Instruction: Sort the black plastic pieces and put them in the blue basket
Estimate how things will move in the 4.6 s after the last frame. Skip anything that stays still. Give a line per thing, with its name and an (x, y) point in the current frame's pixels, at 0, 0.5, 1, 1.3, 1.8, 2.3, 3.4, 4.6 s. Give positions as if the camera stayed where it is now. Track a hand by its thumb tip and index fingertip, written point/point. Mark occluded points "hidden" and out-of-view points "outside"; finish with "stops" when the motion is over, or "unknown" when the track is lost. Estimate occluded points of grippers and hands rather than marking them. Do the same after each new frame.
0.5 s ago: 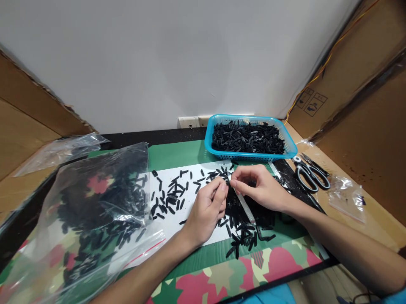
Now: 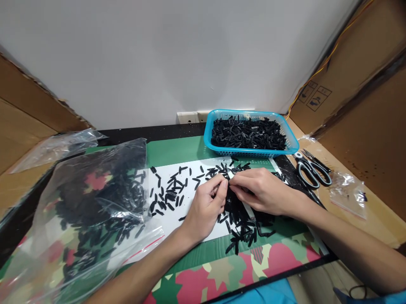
long silver-white craft knife: (246, 204) (246, 204) (248, 202) (249, 200) (252, 196) (268, 194) (264, 209) (251, 194)
small black plastic piece: (228, 180) (223, 174) (220, 177) (221, 177) (213, 176) (218, 180) (217, 179) hidden
left hand: (232, 184)/(223, 198) (230, 179)/(221, 195) (222, 174)/(222, 188) (220, 175)/(222, 187) (210, 175)/(218, 185) (214, 179)/(220, 194) (215, 181)/(213, 204) (219, 182)/(219, 200)
right hand: (234, 188)/(237, 196) (236, 185)/(242, 194) (237, 184)/(232, 180) (242, 176)/(236, 179) (247, 175)/(238, 174) (240, 188)/(236, 187) (237, 190)/(237, 198) (236, 178)/(233, 178)

